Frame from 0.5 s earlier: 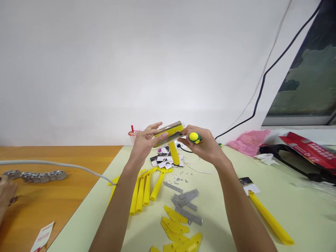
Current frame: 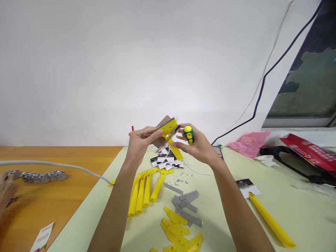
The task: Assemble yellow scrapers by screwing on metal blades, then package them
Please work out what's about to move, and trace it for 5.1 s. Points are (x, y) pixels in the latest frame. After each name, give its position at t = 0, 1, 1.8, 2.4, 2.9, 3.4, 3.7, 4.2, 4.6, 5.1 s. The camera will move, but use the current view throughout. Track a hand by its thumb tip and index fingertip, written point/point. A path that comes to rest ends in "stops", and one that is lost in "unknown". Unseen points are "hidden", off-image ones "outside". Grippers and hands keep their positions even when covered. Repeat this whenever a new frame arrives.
assembled yellow scraper: (171, 142) (175, 138) (211, 198) (243, 207) (270, 214) stops
black and white packaging card: (165, 133) (168, 144) (198, 190) (236, 192) (239, 193) stops
green and yellow screwdriver: (189, 134) (184, 138) (224, 199) (251, 199) (233, 222) outside outside (199, 250) (202, 231) (209, 229)
yellow scraper handle: (113, 198) (113, 198) (113, 198) (113, 198) (112, 195) (108, 169) (140, 163) (170, 182) (173, 193) (173, 196)
yellow clamp plate: (191, 245) (191, 245) (191, 245) (191, 245) (191, 245) hidden hidden hidden (188, 249) outside
left hand: (165, 130)/(164, 131) (151, 120)/(156, 122) (202, 178)/(199, 167) outside (118, 194)/(115, 187) (110, 176)/(108, 167) (142, 159)/(144, 154) (170, 176)/(175, 173) (173, 187)/(175, 187) (172, 186)/(176, 179)
right hand: (172, 144)/(176, 132) (182, 139)/(179, 139) (209, 200)/(225, 208) (248, 202)/(252, 204) (221, 213)/(232, 221) outside (182, 249)/(176, 243) (208, 247)/(188, 226) (210, 232)/(196, 226) (219, 232)/(207, 227)

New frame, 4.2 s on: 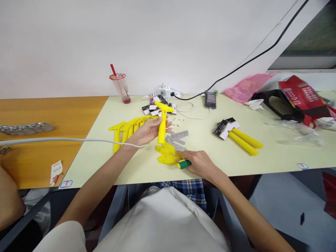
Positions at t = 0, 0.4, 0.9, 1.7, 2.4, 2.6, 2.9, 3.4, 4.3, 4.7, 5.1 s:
green and yellow screwdriver: (184, 164) (187, 155) (193, 153) (198, 113) (200, 114) (193, 119) (187, 124) (183, 133) (186, 125) (187, 120) (188, 119)
yellow scraper handle: (163, 124) (165, 132) (165, 133) (167, 135) (165, 132) (166, 132) (166, 132) (165, 130) (167, 134) (167, 142) (167, 144)
yellow clamp plate: hidden hidden (182, 152) (182, 116) (179, 112) (174, 120) (172, 126) (168, 123) (172, 129) (176, 141) (175, 144)
left hand: (162, 119)/(167, 116) (165, 128)/(167, 128) (164, 127)/(168, 123) (166, 132)/(169, 125) (163, 128)/(167, 122) (164, 128)/(168, 120) (167, 129)/(172, 122) (163, 126)/(167, 119) (167, 130)/(172, 125) (171, 139)/(177, 137) (172, 143)/(178, 140)
right hand: (190, 162)/(177, 153) (193, 154)/(183, 152) (200, 154)/(191, 152) (191, 110)/(185, 118) (185, 118)/(186, 117) (179, 125)/(179, 120) (175, 127)/(176, 127) (183, 135)/(180, 133) (180, 127)/(184, 128) (177, 124)/(180, 126) (177, 122)/(181, 126)

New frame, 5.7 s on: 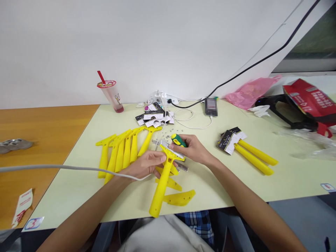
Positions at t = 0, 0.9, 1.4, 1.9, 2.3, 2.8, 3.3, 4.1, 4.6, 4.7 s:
green and yellow screwdriver: (179, 141) (173, 145) (174, 150) (172, 158) (183, 147) (175, 141) (172, 142) (206, 121) stops
yellow scraper handle: (163, 181) (153, 167) (152, 168) (153, 171) (152, 165) (151, 176) (154, 178) (168, 128) (169, 134) (167, 138)
yellow clamp plate: (173, 169) hidden hidden (163, 152) (167, 138) (166, 145) (165, 152) (161, 88) (174, 100) (172, 105)
metal scraper blade: (172, 150) (153, 137) (154, 136) (154, 137) (153, 135) (165, 152) (165, 135) (166, 77) (178, 93) (177, 99)
left hand: (168, 158)/(174, 164) (151, 138)/(156, 138) (152, 137)/(160, 137) (152, 137)/(160, 139) (150, 137)/(160, 140) (166, 151)/(166, 152) (168, 151)/(165, 155) (164, 84)/(167, 75) (182, 101)/(183, 103) (180, 104)/(181, 108)
right hand: (168, 147)/(180, 149) (169, 148)/(164, 144) (166, 149)/(163, 143) (165, 154)/(160, 150) (175, 141)/(169, 137) (165, 142)/(165, 142) (158, 145)/(169, 148) (205, 123)/(205, 120) stops

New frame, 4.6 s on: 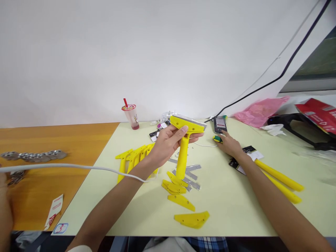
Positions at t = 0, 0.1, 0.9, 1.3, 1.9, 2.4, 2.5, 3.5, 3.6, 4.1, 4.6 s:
green and yellow screwdriver: (217, 139) (218, 140) (194, 141) (194, 142) (192, 141) (204, 132) (210, 137) (219, 137) (219, 137) (213, 138) (200, 146)
yellow scraper handle: (183, 151) (181, 155) (159, 133) (166, 139) (169, 141) (173, 142) (174, 141) (181, 155) (181, 159) (184, 165) (177, 153)
yellow clamp plate: (186, 125) (185, 127) (157, 114) (166, 118) (170, 118) (172, 116) (173, 115) (184, 132) (185, 135) (188, 144) (178, 133)
metal scraper blade: (190, 120) (188, 123) (157, 110) (167, 114) (171, 113) (173, 111) (174, 109) (185, 127) (186, 132) (190, 141) (179, 129)
left hand: (193, 126)/(194, 127) (191, 127)/(192, 130) (159, 113)/(163, 112) (168, 117)/(171, 118) (173, 119)/(175, 120) (175, 117)/(178, 116) (176, 115)/(179, 111) (189, 131)/(188, 132) (190, 136)/(188, 137) (192, 146)/(191, 147) (180, 133)/(182, 133)
right hand: (215, 140)/(216, 137) (215, 141)/(216, 138) (194, 150)/(190, 145) (194, 149)/(193, 146) (191, 150)/(192, 147) (200, 137)/(202, 136) (209, 137)/(210, 136) (216, 138)/(218, 134) (217, 138)/(218, 133) (213, 141)/(211, 137) (200, 150)/(195, 147)

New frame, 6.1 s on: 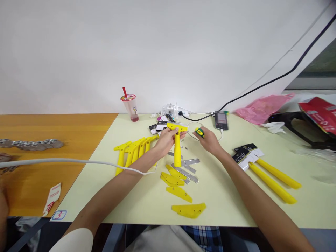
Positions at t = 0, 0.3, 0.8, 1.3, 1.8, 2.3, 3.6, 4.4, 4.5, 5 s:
green and yellow screwdriver: (200, 132) (191, 125) (186, 124) (190, 120) (195, 117) (191, 123) (194, 116) (181, 141) (181, 141) (199, 114)
yellow scraper handle: (177, 146) (179, 149) (179, 149) (180, 149) (179, 150) (180, 151) (178, 147) (173, 139) (173, 139) (179, 148)
yellow clamp plate: (177, 127) (177, 131) (176, 130) (178, 129) (179, 131) (180, 131) (177, 127) (169, 119) (169, 119) (178, 127)
metal scraper blade: (178, 124) (178, 127) (176, 126) (179, 126) (179, 128) (180, 128) (178, 124) (169, 115) (169, 115) (178, 123)
left hand: (180, 128)/(180, 127) (182, 131)/(181, 130) (181, 130)/(181, 129) (182, 130)/(182, 128) (181, 131)/(184, 129) (183, 132)/(185, 131) (179, 128)/(182, 126) (172, 120)/(173, 119) (172, 120)/(174, 119) (181, 128)/(182, 127)
right hand: (195, 133)/(196, 135) (183, 127)/(192, 131) (181, 129)/(188, 129) (180, 124)/(195, 125) (186, 123)/(199, 125) (182, 128)/(196, 127) (186, 120)/(195, 124) (181, 148)/(184, 144) (181, 148)/(184, 144) (190, 118)/(201, 121)

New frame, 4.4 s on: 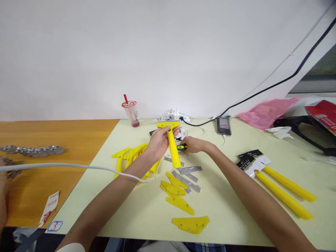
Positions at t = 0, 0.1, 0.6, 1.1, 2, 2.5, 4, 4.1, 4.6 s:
green and yellow screwdriver: (182, 147) (182, 147) (199, 120) (189, 133) (197, 123) (201, 118) (195, 122) (191, 126) (184, 136)
yellow scraper handle: (173, 146) (173, 146) (179, 155) (185, 166) (181, 159) (185, 143) (156, 157) (157, 158) (159, 162)
yellow clamp plate: (169, 125) (168, 125) (178, 133) (190, 143) (191, 135) (193, 129) (170, 140) stops
metal scraper blade: (169, 121) (168, 121) (178, 129) (183, 130) (192, 131) hidden (171, 137) stops
left hand: (171, 126)/(173, 125) (172, 126)/(173, 125) (181, 134)/(182, 133) (194, 143)/(196, 144) (196, 140)/(192, 133) (191, 152)/(202, 138) (162, 149)/(161, 137) (162, 149)/(162, 137) (164, 153)/(164, 141)
right hand: (182, 155)/(185, 150) (182, 155)/(185, 150) (189, 124)/(201, 127) (185, 140)/(193, 138) (187, 132)/(201, 128) (190, 126)/(203, 126) (187, 131)/(188, 131) (183, 135)/(184, 134) (176, 148)/(178, 145)

